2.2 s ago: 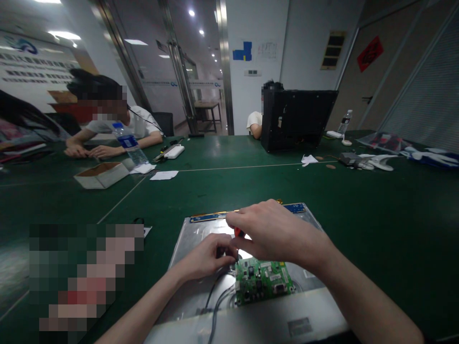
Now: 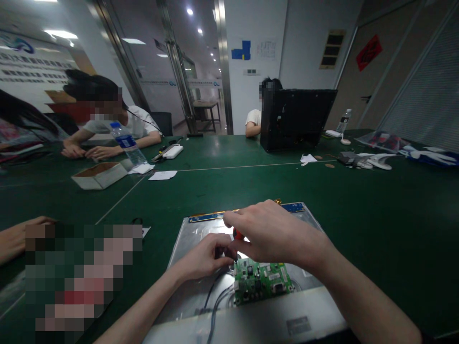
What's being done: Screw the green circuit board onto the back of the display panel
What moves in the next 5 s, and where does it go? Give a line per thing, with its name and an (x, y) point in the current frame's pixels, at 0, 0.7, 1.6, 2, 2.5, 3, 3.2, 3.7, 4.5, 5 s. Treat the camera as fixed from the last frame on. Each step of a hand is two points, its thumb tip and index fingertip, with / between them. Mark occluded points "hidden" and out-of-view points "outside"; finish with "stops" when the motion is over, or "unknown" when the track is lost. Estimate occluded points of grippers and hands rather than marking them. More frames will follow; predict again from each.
right hand: (234, 241)/(234, 233) (230, 240)/(233, 234) (231, 247)/(234, 236) (237, 243)/(234, 236) (233, 241)/(234, 235) (226, 236)/(232, 236) (231, 243)/(229, 232) (225, 238)/(234, 234) (225, 240)/(232, 236) (225, 242)/(232, 232)

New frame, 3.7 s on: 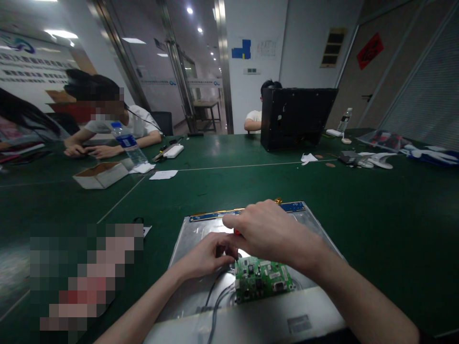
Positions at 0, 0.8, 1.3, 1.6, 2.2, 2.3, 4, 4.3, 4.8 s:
right hand: (225, 237)/(234, 234) (225, 239)/(233, 235) (226, 241)/(233, 231) (233, 242)/(231, 232) (230, 245)/(228, 232) (226, 245)/(229, 231) (228, 243)/(230, 234) (230, 242)/(227, 231) (228, 240)/(229, 231)

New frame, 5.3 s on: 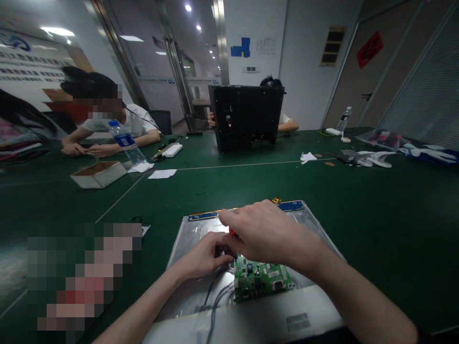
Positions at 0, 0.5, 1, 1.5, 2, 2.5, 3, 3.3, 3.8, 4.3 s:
right hand: (227, 236)/(228, 229) (223, 242)/(229, 233) (224, 244)/(228, 232) (228, 246)/(226, 233) (227, 247)/(224, 230) (227, 245)/(226, 232) (225, 246)/(225, 232) (228, 244)/(224, 232) (224, 246)/(224, 230) (224, 244)/(225, 230)

